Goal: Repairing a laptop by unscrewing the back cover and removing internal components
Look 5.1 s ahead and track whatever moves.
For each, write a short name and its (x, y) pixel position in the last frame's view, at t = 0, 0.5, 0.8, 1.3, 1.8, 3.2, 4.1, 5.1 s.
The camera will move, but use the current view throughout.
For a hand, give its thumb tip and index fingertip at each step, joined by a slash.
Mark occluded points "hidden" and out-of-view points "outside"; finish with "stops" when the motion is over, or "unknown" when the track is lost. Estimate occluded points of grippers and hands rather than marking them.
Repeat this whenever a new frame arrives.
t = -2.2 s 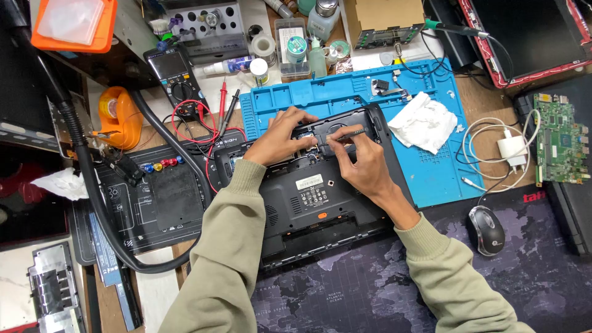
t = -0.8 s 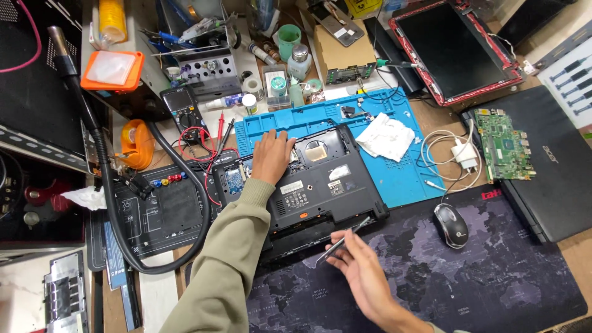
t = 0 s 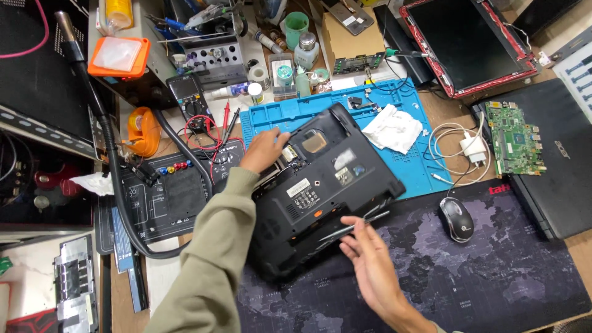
black laptop: (319, 190) (323, 199) (300, 193) (292, 179) stops
metal tweezers: (354, 227) (351, 172) (312, 133) (282, 131) (282, 124) (309, 209) (306, 205) (305, 203)
left hand: (288, 134)/(277, 147) (258, 210)/(267, 219) (261, 226)/(277, 232) (272, 228)/(287, 233) (269, 224)/(286, 234) (280, 226)/(279, 215) stops
right hand: (359, 226)/(345, 220) (354, 146)/(348, 154) (306, 119)/(307, 130) (273, 113)/(279, 124) (274, 118)/(278, 135) (307, 210)/(308, 216) (305, 209)/(304, 206) (305, 207)/(303, 205)

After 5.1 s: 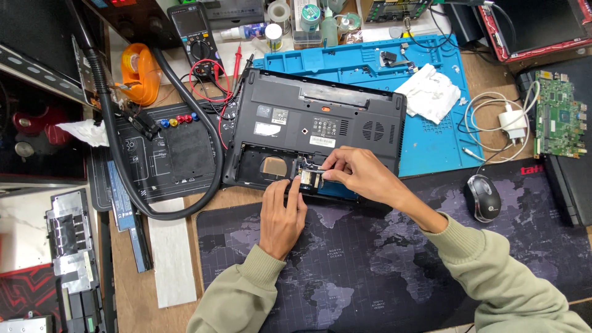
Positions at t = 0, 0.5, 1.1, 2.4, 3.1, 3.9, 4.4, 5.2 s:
metal tweezers: (327, 171) (326, 170) (326, 171) (346, 148) (351, 144) (349, 142) (341, 137) outside
left hand: (297, 194)/(297, 178) (297, 193)/(297, 178) (299, 192)/(299, 174) (297, 192)/(301, 172) (301, 192)/(301, 172) (241, 105)/(245, 88) (235, 97)/(238, 80) (230, 93)/(237, 81)
right hand: (327, 175)/(324, 173) (328, 174)/(324, 172) (329, 174)/(324, 172) (349, 141)/(345, 128) (360, 133)/(354, 126) (363, 128)/(355, 124) (360, 119)/(357, 111) outside

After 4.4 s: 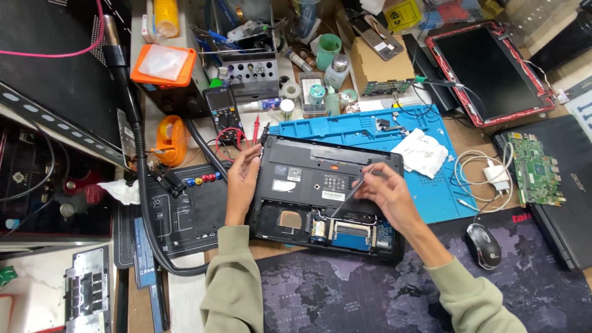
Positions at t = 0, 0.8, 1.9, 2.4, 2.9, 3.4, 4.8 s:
black laptop: (327, 197) (322, 194) (327, 196) (332, 196) (327, 198) (350, 210) (348, 208)
metal tweezers: (352, 193) (271, 59) hidden hidden hidden hidden hidden
left hand: (257, 160)/(260, 146) (253, 157)/(259, 146) (252, 156)/(257, 145) (269, 188)/(258, 172) (275, 187)/(259, 186) (312, 228)/(292, 227) outside
right hand: (368, 177)/(364, 170) (273, 65)/(273, 62) (320, 175)/(324, 149) (379, 214)/(399, 188) (377, 208)/(395, 198) (396, 205)/(417, 194) outside

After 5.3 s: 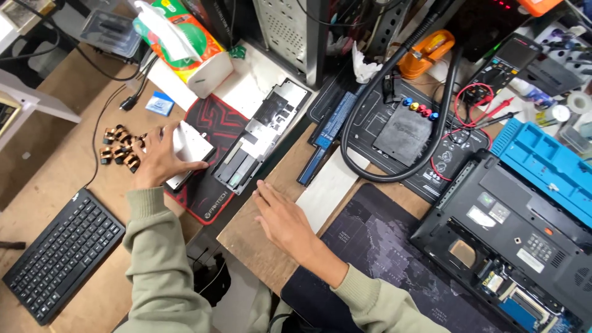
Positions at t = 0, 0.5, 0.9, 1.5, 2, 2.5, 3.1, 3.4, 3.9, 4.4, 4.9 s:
black laptop: (518, 248) (518, 248) (518, 248) (518, 248) (518, 248) (505, 255) (501, 254) (501, 254) (509, 255) (517, 254) (520, 256)
silver optical drive: (180, 153) (186, 141) (288, 161) (443, 182) (444, 173) (432, 164) (432, 158) (437, 159) (442, 164) (445, 166) (439, 169)
left hand: (209, 168)/(178, 123) (218, 164)/(187, 115) (295, 201)/(303, 135) (454, 198)/(462, 146) (422, 160)/(421, 129) (416, 152)/(408, 126) (419, 149)/(409, 120) (425, 150)/(417, 122) (432, 155)/(425, 127) (435, 155)/(431, 129) (425, 158)/(424, 137)
right hand: (257, 220)/(255, 197) (257, 211)/(257, 195) (341, 175)/(326, 163) (463, 206)/(473, 189) (528, 189)/(530, 179) (512, 165)/(519, 183) (509, 165)/(521, 184) (509, 164)/(522, 183) (520, 164)/(527, 182) (533, 162)/(538, 181) (532, 166)/(535, 180)

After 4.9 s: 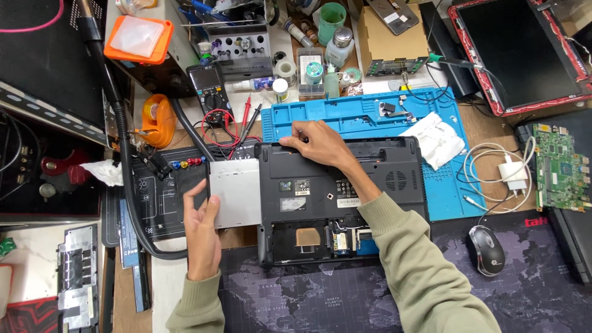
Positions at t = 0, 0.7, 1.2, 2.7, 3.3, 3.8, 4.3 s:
black laptop: (340, 202) (339, 202) (340, 203) (337, 205) (330, 202) stops
silver optical drive: (237, 192) (256, 195) hidden hidden hidden hidden hidden
left hand: (213, 198)/(203, 181) (262, 204)/(254, 183) (266, 206)/(253, 183) (263, 189)/(254, 186) (265, 192)/(245, 177) (280, 212)/(259, 180) (220, 240)/(217, 215)
right hand: (283, 140)/(296, 145) (278, 142)/(298, 148) (278, 149)/(292, 152) (394, 197)/(417, 177) (378, 201)/(402, 178) (341, 212)/(371, 178) (228, 275)/(221, 263)

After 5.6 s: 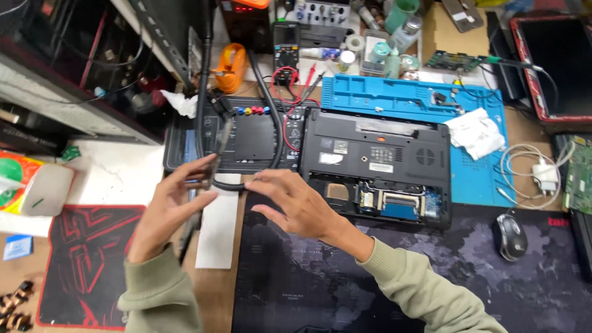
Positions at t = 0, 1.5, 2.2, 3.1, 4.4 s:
laptop back cover panel: (205, 185) (373, 183) (361, 198) (374, 202) (376, 198)
left hand: (221, 197)/(212, 156) (334, 194)/(331, 142) (317, 213)/(329, 173) (325, 214)/(325, 177) (374, 206)/(372, 182)
right hand: (255, 204)/(247, 184) (397, 212)/(406, 166) (386, 219)/(388, 179) (429, 217)/(437, 189) (378, 201)/(379, 175)

